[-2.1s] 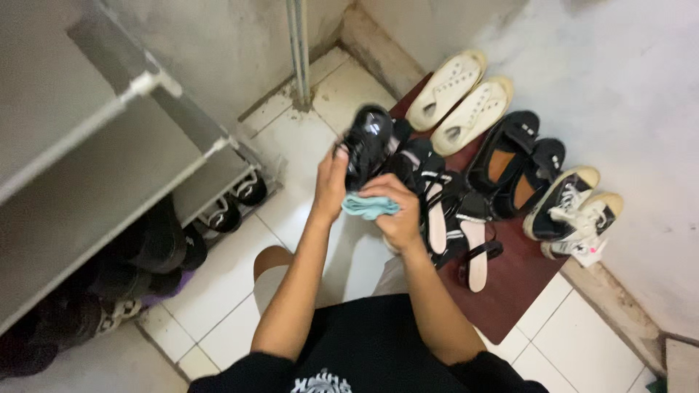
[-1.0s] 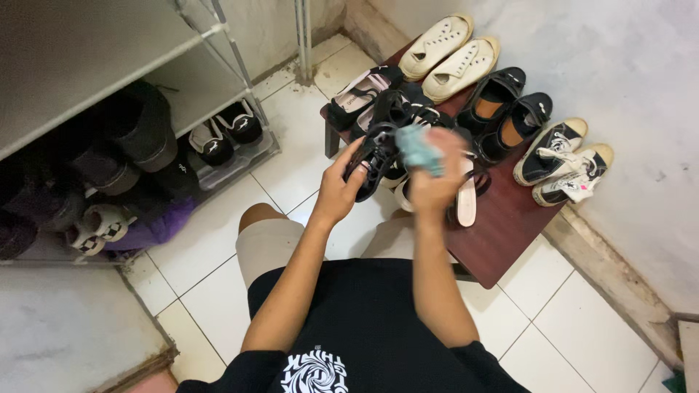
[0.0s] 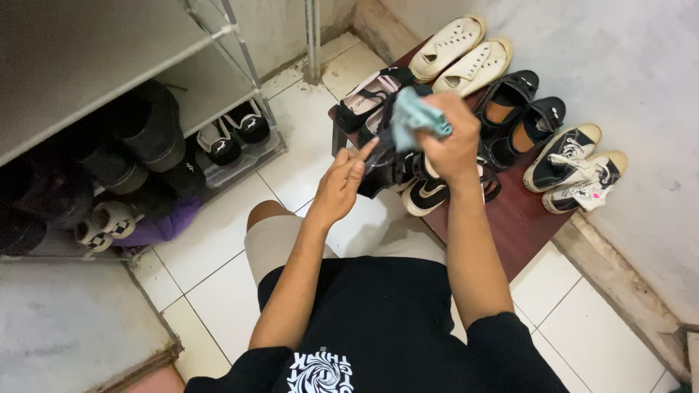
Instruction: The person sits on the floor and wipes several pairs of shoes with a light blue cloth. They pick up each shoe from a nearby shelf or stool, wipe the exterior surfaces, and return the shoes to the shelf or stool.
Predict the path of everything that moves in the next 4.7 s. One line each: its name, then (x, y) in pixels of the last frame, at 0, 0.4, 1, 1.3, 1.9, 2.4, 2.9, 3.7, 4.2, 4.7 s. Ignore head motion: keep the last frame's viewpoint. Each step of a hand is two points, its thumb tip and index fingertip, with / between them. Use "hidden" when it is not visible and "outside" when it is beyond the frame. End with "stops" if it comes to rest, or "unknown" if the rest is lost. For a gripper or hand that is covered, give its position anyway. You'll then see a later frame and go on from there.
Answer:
light blue cloth: (415, 117) (359, 171) (423, 137) (408, 134) (363, 173) (298, 199) (271, 160) (263, 103) (268, 101) (272, 104)
glossy black lace-up shoe: (381, 162) (359, 127) (368, 165) (361, 171) (352, 145) (259, 146) (225, 117) (234, 72) stops
left hand: (362, 163)/(372, 143) (323, 139)/(337, 113) (341, 161)/(362, 169) (338, 166)/(356, 170) (335, 156)/(343, 146) (266, 160)/(250, 140) (245, 134)/(214, 122) (234, 90)/(226, 83) (247, 97)/(234, 87) (248, 96)/(235, 87)
right hand: (418, 131)/(416, 110) (366, 187)/(354, 173) (419, 148)/(423, 131) (413, 141)/(416, 125) (370, 176)/(366, 161) (302, 207)/(290, 193) (272, 169)/(255, 154) (266, 113)/(253, 97) (267, 109)/(255, 95) (270, 111)/(259, 97)

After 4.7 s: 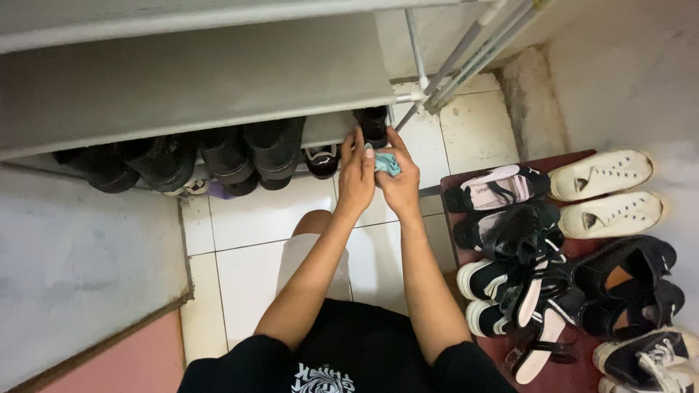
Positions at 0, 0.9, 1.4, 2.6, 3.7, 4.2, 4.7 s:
light blue cloth: (387, 164) (563, 362) (586, 330) (558, 382) (542, 386) (529, 377) outside
glossy black lace-up shoe: (526, 228) (526, 228) (530, 234) (543, 340) (548, 333) (535, 308) (559, 358)
left hand: (369, 151)/(358, 128) (509, 276)/(514, 263) (519, 246)/(516, 209) (530, 339)/(547, 309) (529, 338)/(548, 305) (523, 319)/(535, 286) (542, 363)/(564, 323)
right hand: (381, 169)/(378, 151) (550, 358)/(575, 351) (588, 331)/(608, 325) (558, 392)/(583, 378) (530, 391)/(552, 372) (521, 382)/(545, 372) (599, 391)/outside

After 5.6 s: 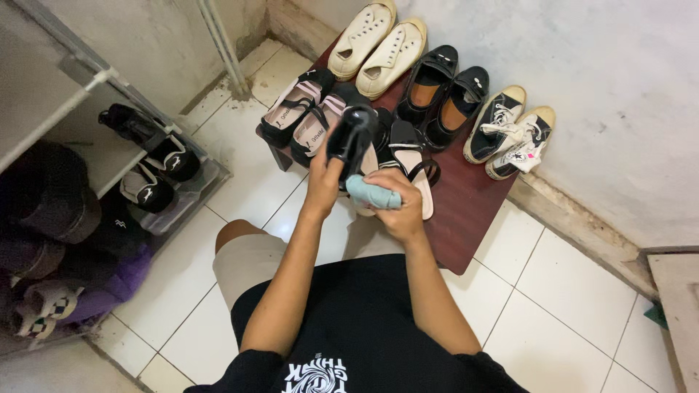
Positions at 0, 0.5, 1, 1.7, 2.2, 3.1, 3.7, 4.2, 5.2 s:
light blue cloth: (372, 193) (386, 170) (414, 149) (406, 153) (410, 163) (371, 205) (361, 189) (363, 172) (363, 180)
glossy black lace-up shoe: (353, 142) (358, 144) (369, 155) (363, 149) (364, 159) (353, 154) (342, 157) (348, 186) (336, 154)
left hand: (343, 152)/(340, 123) (348, 160)/(342, 125) (358, 170)/(352, 131) (353, 172)/(344, 131) (363, 187)/(347, 136) (343, 158)/(336, 128) (338, 169)/(335, 137) (337, 186)/(336, 154) (329, 166)/(326, 135)
right hand: (368, 200)/(369, 179) (377, 177)/(387, 161) (396, 158)/(409, 145) (398, 159)/(410, 144) (394, 169)/(402, 152) (375, 206)/(361, 190) (360, 202)/(350, 185) (370, 185)/(361, 163) (369, 189)/(357, 168)

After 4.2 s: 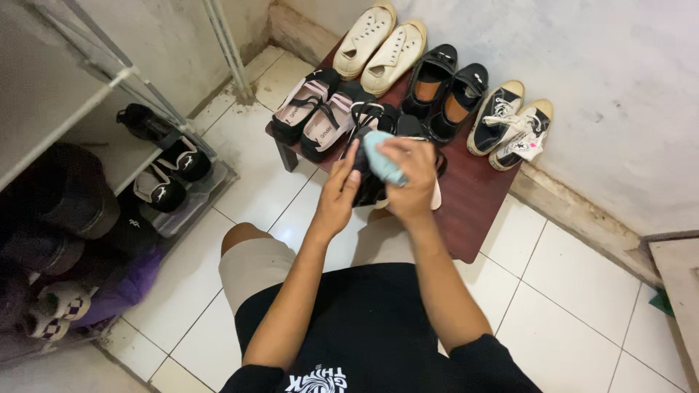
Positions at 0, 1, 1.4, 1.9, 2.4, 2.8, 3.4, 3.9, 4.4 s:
light blue cloth: (382, 157) (381, 165) (381, 156) (402, 138) (421, 127) (395, 167) (394, 171) (397, 155) (409, 136)
glossy black lace-up shoe: (366, 172) (354, 142) (360, 145) (376, 153) (378, 148) (369, 146) (362, 135) (372, 137) (382, 144)
left hand: (356, 172)/(354, 143) (348, 153)/(345, 124) (354, 156)/(353, 128) (362, 159)/(363, 129) (367, 159)/(368, 130) (361, 156)/(361, 127) (347, 143)/(353, 119) (358, 147)/(364, 122) (365, 150)/(372, 125)
right hand: (388, 171)/(381, 148) (387, 174)/(376, 153) (388, 172)/(377, 148) (405, 150)/(399, 125) (416, 144)/(414, 117) (403, 176)/(389, 156) (392, 186)/(382, 164) (402, 166)/(391, 144) (411, 151)/(406, 125)

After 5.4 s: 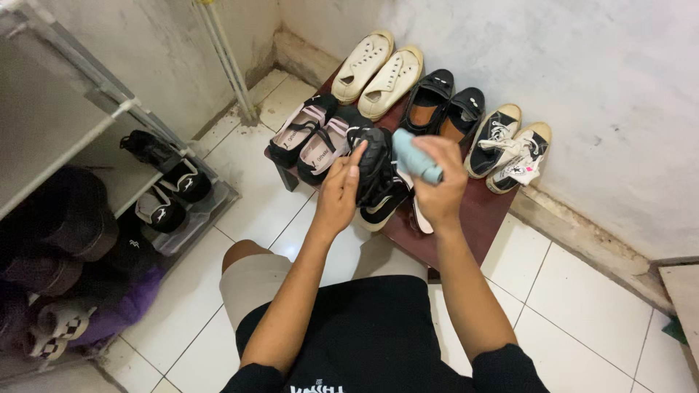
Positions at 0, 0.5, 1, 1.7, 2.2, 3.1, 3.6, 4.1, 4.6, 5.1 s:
light blue cloth: (415, 157) (402, 182) (381, 206) (397, 184) (388, 198) (416, 173) (428, 162) (434, 159) (434, 153) (444, 151)
glossy black lace-up shoe: (374, 164) (373, 161) (370, 159) (373, 160) (375, 158) (394, 168) (397, 168) (399, 165) stops
left hand: (354, 169)/(363, 146) (358, 168)/(366, 144) (356, 166)/(363, 143) (356, 169)/(365, 145) (359, 167)/(368, 143) (378, 167)/(388, 144) (382, 169)/(393, 145) (384, 165)/(394, 141) stops
right hand: (410, 174)/(411, 149) (402, 194)/(398, 171) (387, 216)/(377, 195) (399, 194)/(394, 172) (397, 202)/(389, 178) (412, 185)/(415, 160) (422, 177)/(429, 151) (424, 172)/(434, 148) (426, 166)/(436, 142) (430, 168)/(441, 143)

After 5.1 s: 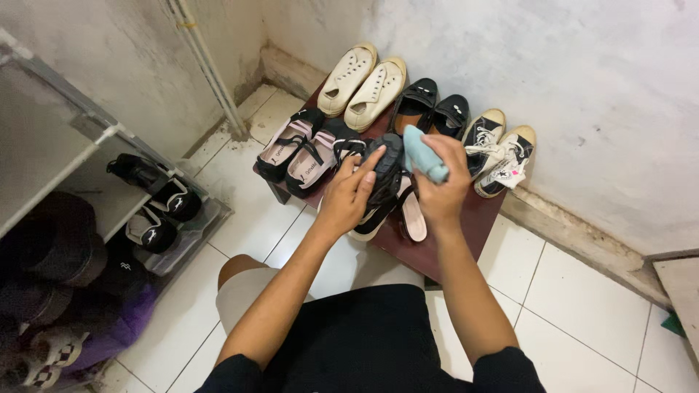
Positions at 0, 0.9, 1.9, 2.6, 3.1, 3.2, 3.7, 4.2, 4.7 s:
light blue cloth: (423, 154) (373, 200) (410, 156) (397, 183) (376, 202) (380, 213) (423, 182) (406, 200) (402, 183)
glossy black lace-up shoe: (386, 169) (360, 157) (366, 168) (375, 164) (366, 150) (360, 152) (359, 155) (371, 172) (377, 190)
left hand: (370, 173)/(380, 148) (351, 163)/(358, 138) (353, 174)/(363, 150) (358, 173)/(366, 147) (343, 158)/(348, 132) (339, 152)/(339, 127) (346, 163)/(350, 146) (353, 173)/(370, 167) (367, 190)/(370, 168)
right hand: (411, 171)/(419, 147) (376, 208)/(373, 186) (413, 167)/(408, 146) (406, 184)/(393, 166) (381, 215)/(365, 198) (387, 221)/(372, 203) (411, 185)/(425, 170) (398, 204)/(404, 187) (407, 195)/(408, 175)

